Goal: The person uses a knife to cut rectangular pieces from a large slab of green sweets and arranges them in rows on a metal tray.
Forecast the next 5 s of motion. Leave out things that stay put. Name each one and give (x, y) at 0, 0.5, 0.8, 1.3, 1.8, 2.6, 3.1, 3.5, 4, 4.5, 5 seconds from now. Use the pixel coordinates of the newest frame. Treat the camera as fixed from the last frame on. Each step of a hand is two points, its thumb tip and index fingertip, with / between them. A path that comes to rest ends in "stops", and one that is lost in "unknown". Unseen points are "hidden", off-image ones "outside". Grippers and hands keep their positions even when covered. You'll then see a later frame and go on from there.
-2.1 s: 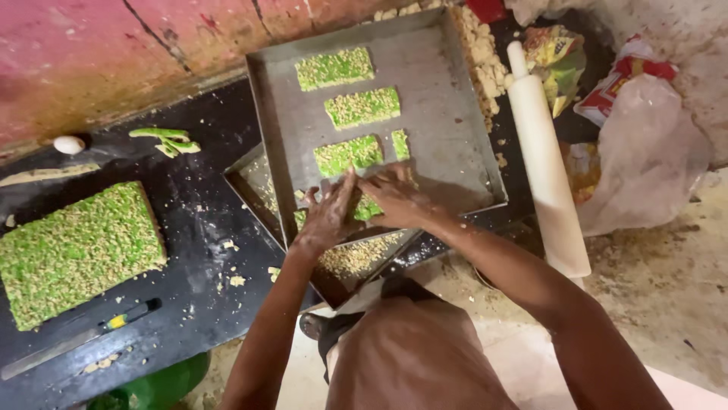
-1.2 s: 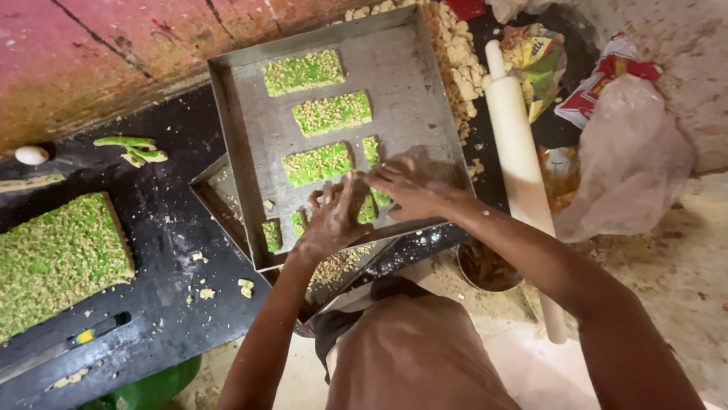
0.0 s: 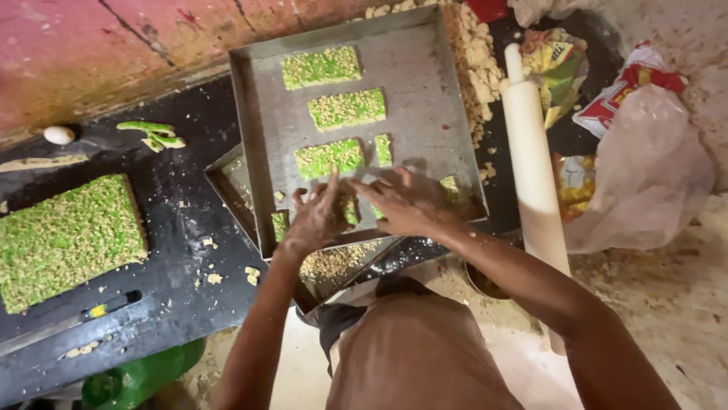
small green sweet piece: hidden (281, 220) (291, 220) (307, 220) stops
small green sweet piece: (350, 211) (336, 213) stops
small green sweet piece: (378, 210) (332, 211) (344, 211) (363, 210) stops
small green sweet piece: hidden hidden hidden hidden (245, 199) (249, 176) stops
small green sweet piece: hidden hidden hidden hidden hidden hidden (340, 166) (350, 160) (360, 157) (340, 166) (348, 160)
small green sweet piece: hidden hidden hidden hidden hidden hidden (352, 164) (361, 162) (389, 162) (379, 161) (371, 160)
small green sweet piece: (383, 149) (383, 149) (383, 149) (383, 149) (383, 149) (397, 153) (405, 155) (410, 146) (410, 146) (410, 146) hidden
left hand: (350, 227)/(338, 162) (303, 240)/(277, 169) (288, 233)/(272, 171) (306, 193)/(291, 128) (272, 212)/(264, 142) (328, 193)/(311, 131) (323, 194)/(296, 131) (346, 191)/(317, 126) (341, 183)/(311, 109) (324, 186)/(287, 126) (369, 189)/(345, 118)
right hand: (379, 224)/(352, 178) (337, 225)/(312, 176) (310, 223)/(286, 180) (318, 192)/(299, 153) (315, 200)/(290, 145) (368, 187)/(343, 129) (409, 168)/(383, 118) (362, 177)/(337, 128) (381, 177)/(358, 120) (351, 181)/(320, 134) (379, 184)/(356, 120)

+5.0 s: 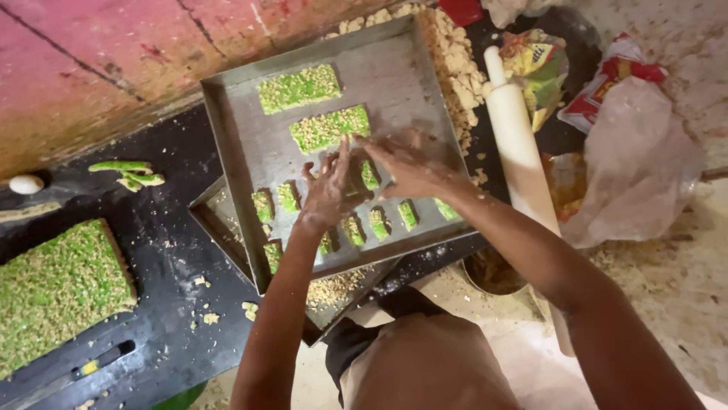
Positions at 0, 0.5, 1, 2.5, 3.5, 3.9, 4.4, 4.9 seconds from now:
small green sweet piece: (313, 186) (305, 185) (296, 183) stops
small green sweet piece: (351, 176) (358, 171) (322, 176) stops
small green sweet piece: hidden hidden hidden (232, 164) (206, 147) stops
left hand: (374, 203)/(346, 134) (365, 181)/(327, 122) (311, 154)/(273, 87) (296, 172)/(278, 106) (326, 149)/(303, 85) (350, 149)/(323, 74) (311, 124)/(281, 58) (237, 109)/(194, 26)
right hand: (384, 197)/(357, 135) (425, 170)/(397, 122) (329, 156)/(309, 108) (321, 156)/(284, 107) (345, 151)/(325, 95) (357, 145)/(330, 85) (366, 114)/(334, 63) (263, 108)/(220, 48)

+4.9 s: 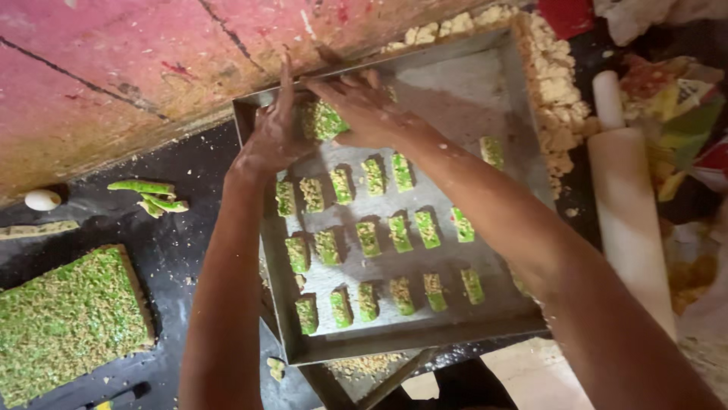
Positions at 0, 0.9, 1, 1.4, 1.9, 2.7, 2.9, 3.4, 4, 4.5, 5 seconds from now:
small green sweet piece: hidden (260, 100) (259, 104) (254, 120) stops
small green sweet piece: hidden hidden hidden hidden (390, 78) (433, 69) (446, 68) (425, 82) stops
left hand: (313, 142)/(282, 57) (318, 134)/(292, 51) (309, 118)/(278, 44) (348, 128)/(322, 32) (362, 117)/(335, 17) (407, 96)/outside (408, 94)/outside (299, 133)/(254, 66) (302, 204)/(270, 128) (311, 211)/(269, 141) (302, 237)/(255, 204)
right hand: (341, 143)/(306, 80) (347, 132)/(318, 58) (362, 128)/(333, 55) (372, 112)/(354, 44) (385, 108)/(366, 33) (430, 91)/(413, 10) (451, 87)/(412, 8) (368, 127)/(338, 78) (338, 181)/(303, 134) (334, 225)/(303, 178) (435, 222)/(444, 176)

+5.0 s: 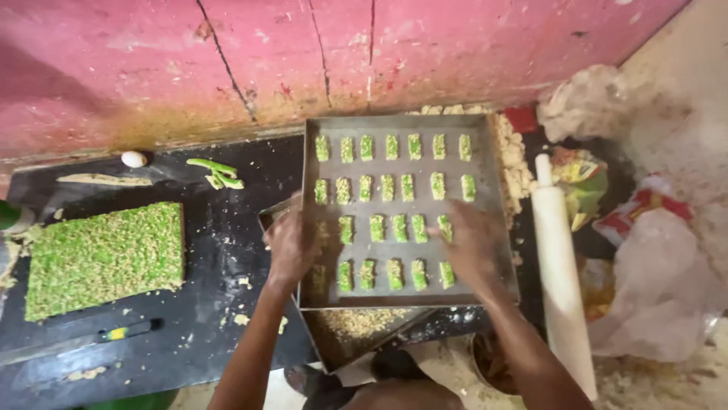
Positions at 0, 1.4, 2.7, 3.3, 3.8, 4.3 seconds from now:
square metal baking tray: (406, 211) (406, 211) (254, 287) outside outside outside
small green sweet piece: (318, 278) hidden hidden outside outside outside
small green sweet piece: (345, 276) (345, 276) outside outside outside outside
small green sweet piece: (367, 274) (367, 274) (263, 391) outside outside outside
small green sweet piece: (395, 274) (395, 274) (293, 363) outside outside outside
small green sweet piece: (419, 274) (419, 274) (306, 351) outside outside outside
small green sweet piece: (447, 273) (447, 273) (317, 339) outside outside outside
small green sweet piece: (346, 229) (346, 229) (211, 359) outside outside outside
small green sweet piece: (377, 228) (377, 228) (233, 335) outside outside outside
small green sweet piece: (399, 228) (399, 228) (257, 314) outside outside outside
small green sweet piece: (419, 228) (419, 228) (277, 297) outside outside outside
small green sweet piece: (321, 191) (321, 191) (151, 341) outside outside outside
small green sweet piece: (322, 148) (322, 148) (106, 292) outside outside outside
small green sweet piece: (439, 146) (439, 146) (229, 198) outside outside outside
left hand: (324, 234)/(299, 196) (242, 322)/(235, 307) outside/(181, 406) outside outside outside
right hand: (436, 240)/(448, 207) (234, 270)/(217, 252) (348, 214)/(353, 206) (95, 331)/(102, 315) outside outside

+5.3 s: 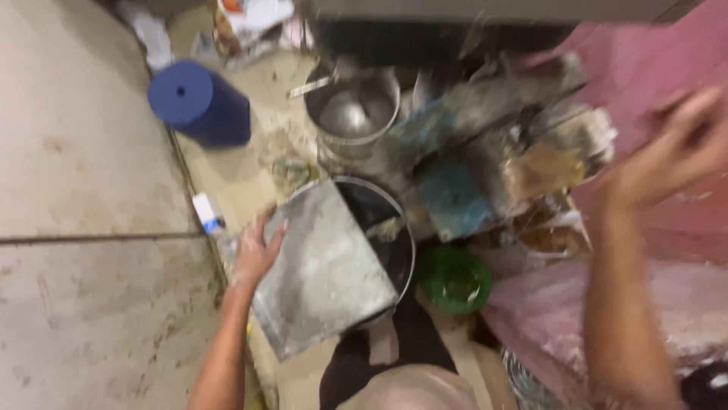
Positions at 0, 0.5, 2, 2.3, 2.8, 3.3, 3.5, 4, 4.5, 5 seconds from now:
square metal baking tray: (318, 268) (285, 233) outside outside outside stops
long knife with yellow-banded handle: (592, 380) (592, 380) (592, 380) (592, 380) (592, 380) (592, 380) (592, 380) outside outside outside
left hand: (282, 229)/(271, 209) (266, 323)/(262, 336) outside outside outside outside outside/(600, 397) outside/(605, 387) outside outside
right hand: (663, 111)/(656, 112) (366, 228)/(379, 232) outside outside outside outside outside outside outside outside

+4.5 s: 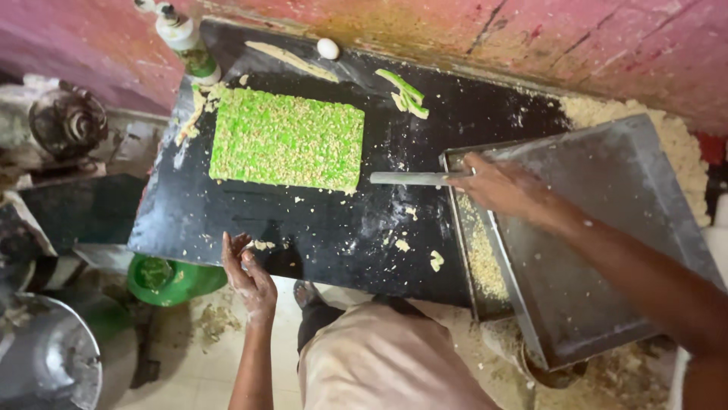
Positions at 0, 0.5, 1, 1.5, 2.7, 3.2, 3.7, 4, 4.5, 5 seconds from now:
long knife with yellow-banded handle: (430, 179) (378, 183) (368, 184) (364, 191) (366, 198) (380, 210) (377, 212) (374, 210) (426, 206) (619, 209)
strip of green nut-topped sweets: (328, 175) (328, 175) (328, 175) (325, 187) (328, 190) (345, 203) (341, 204) (335, 202) (381, 192) (577, 206)
left hand: (246, 254)/(224, 235) (249, 313)/(220, 302) (267, 276)/(248, 256) (264, 266)/(246, 245) (258, 273)/(245, 251) (281, 205)/(308, 160) (292, 208)/(299, 179) (293, 220)/(303, 168) (345, 210)/(353, 163) (542, 225)/(542, 177)
right hand: (463, 187)/(449, 172) (423, 191)/(407, 186) (389, 195)/(375, 187) (381, 201)/(369, 191) (374, 211)/(364, 200) (388, 222)/(380, 210) (386, 223)/(376, 211) (383, 222)/(374, 210) (451, 223)/(442, 209) (639, 223)/(633, 209)

